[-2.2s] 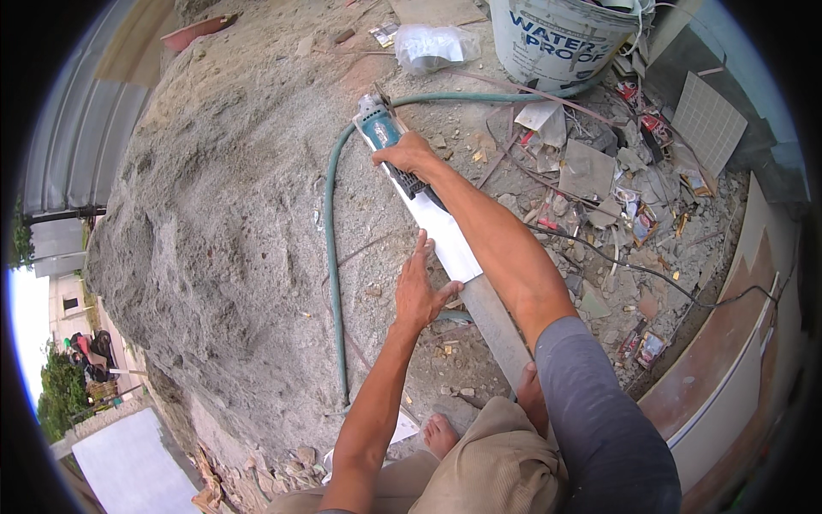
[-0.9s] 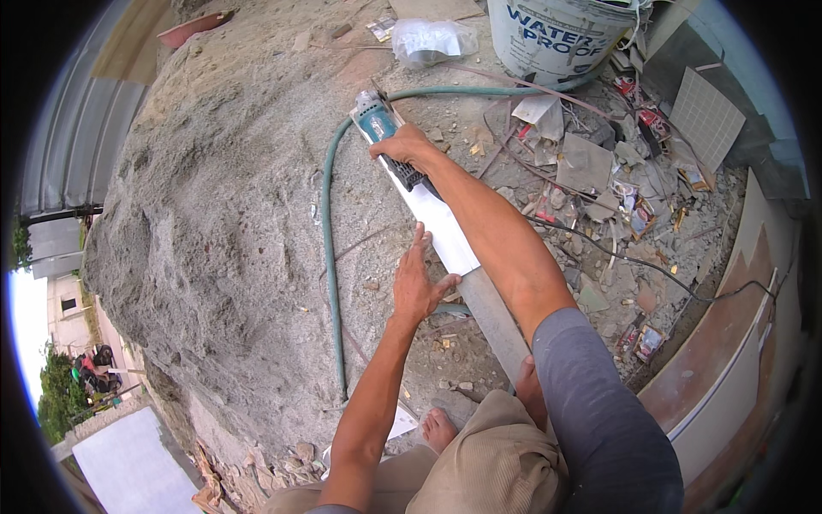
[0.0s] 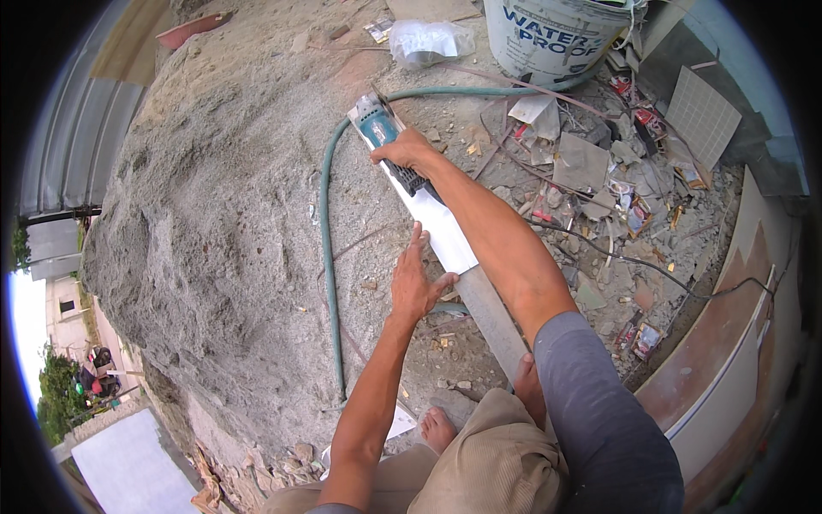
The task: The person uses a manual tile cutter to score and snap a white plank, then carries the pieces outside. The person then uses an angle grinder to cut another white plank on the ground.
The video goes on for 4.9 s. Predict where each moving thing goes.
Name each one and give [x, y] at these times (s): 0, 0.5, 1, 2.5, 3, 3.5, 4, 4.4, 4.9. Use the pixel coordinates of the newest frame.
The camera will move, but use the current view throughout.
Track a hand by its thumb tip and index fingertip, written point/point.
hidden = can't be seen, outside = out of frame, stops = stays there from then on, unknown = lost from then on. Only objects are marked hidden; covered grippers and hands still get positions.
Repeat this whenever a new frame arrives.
teal angle grinder: [381, 134] [383, 139] [386, 143] [396, 155] [399, 160] [401, 163] [405, 169] [408, 175] [411, 180]
right hand: [375, 161]/[391, 157] [376, 166]/[393, 160] [379, 170]/[395, 166] [389, 183]/[402, 180] [391, 190]/[407, 186] [395, 193]/[409, 189] [399, 199]/[412, 196] [401, 205]/[415, 200] [405, 212]/[418, 208]

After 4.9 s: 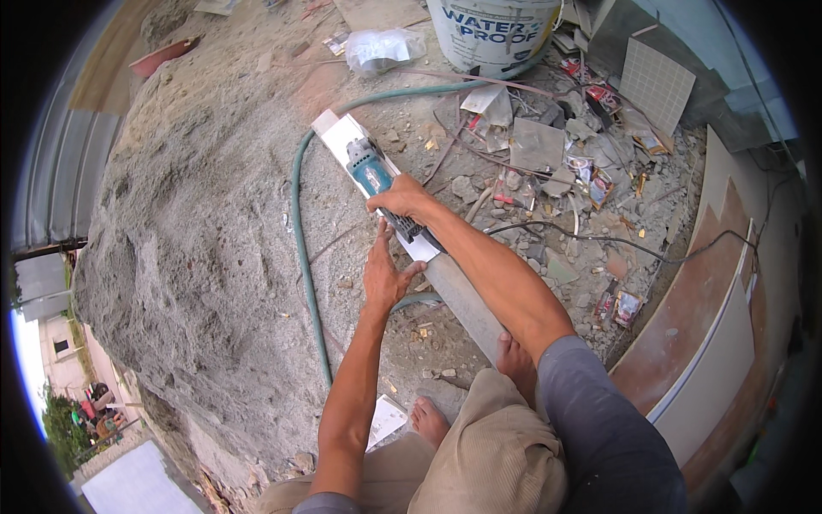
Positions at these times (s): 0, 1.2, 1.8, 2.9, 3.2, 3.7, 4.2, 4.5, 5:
teal angle grinder: [375, 179] [386, 192] [390, 198] [404, 215] [408, 220] [413, 228] [418, 237] [421, 242] [429, 248]
right hand: [372, 209]/[385, 205] [382, 221]/[395, 219] [388, 227]/[401, 225] [404, 245]/[414, 240] [406, 251]/[417, 245] [412, 260]/[423, 254] [416, 269]/[429, 261] [420, 275]/[432, 266] [428, 282]/[436, 275]

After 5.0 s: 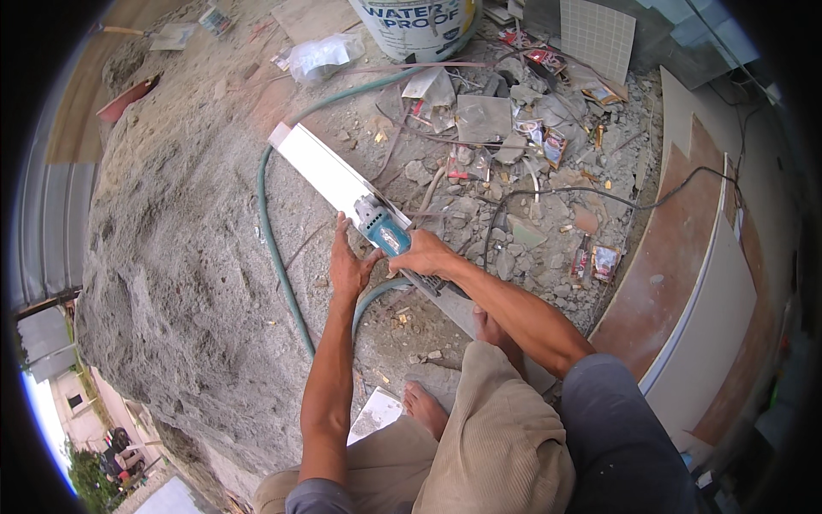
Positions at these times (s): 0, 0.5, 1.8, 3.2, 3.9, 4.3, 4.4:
teal angle grinder: [390, 236] [394, 242] [401, 250] [434, 198] [466, 184] [490, 186] [509, 180]
left hand: [385, 253]/[348, 221] [385, 254]/[346, 222] [385, 253]/[344, 221] [381, 244]/[350, 224] [481, 276]/[463, 265] [416, 237]/[393, 229] [384, 219]/[352, 217]
right hand: [394, 268]/[402, 261] [397, 274]/[405, 266] [404, 282]/[418, 273] [429, 235]/[433, 231] [452, 213]/[455, 210] [472, 216]/[479, 207] [491, 213]/[502, 204]

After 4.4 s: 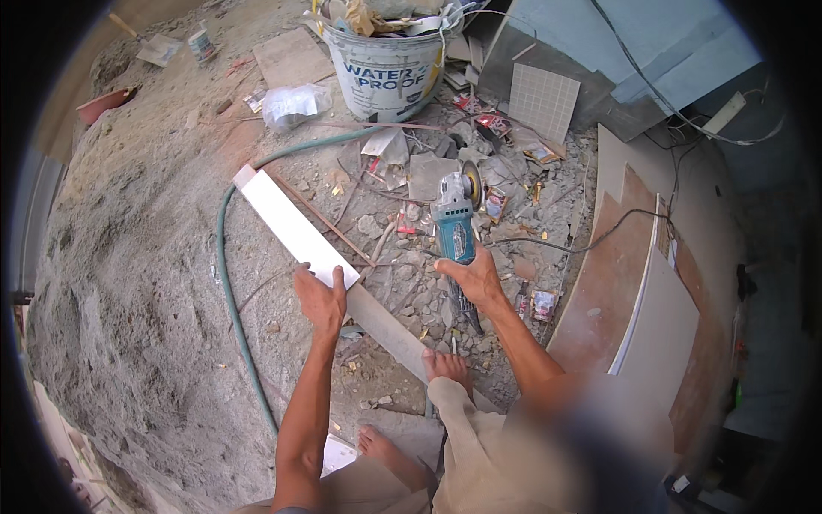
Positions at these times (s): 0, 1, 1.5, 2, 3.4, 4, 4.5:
teal angle grinder: [456, 234] [627, 253] [636, 264] [632, 261] [633, 263] [637, 263] [633, 274]
white tile plank: [298, 231] [295, 233] [292, 233] [291, 233] [286, 233] [291, 219] [266, 196]
left hand: [338, 269]/[307, 264] [332, 245]/[287, 257] [330, 245]/[283, 256] [331, 246]/[283, 256] [331, 249]/[283, 258] [289, 225]/[297, 227] [257, 198]/[265, 200]
right hand: [439, 264]/[448, 255] [605, 260]/[626, 267] [617, 268]/[638, 284] [614, 268]/[638, 282] [614, 267]/[645, 276] [624, 263]/[653, 263] [533, 287]/[557, 261]

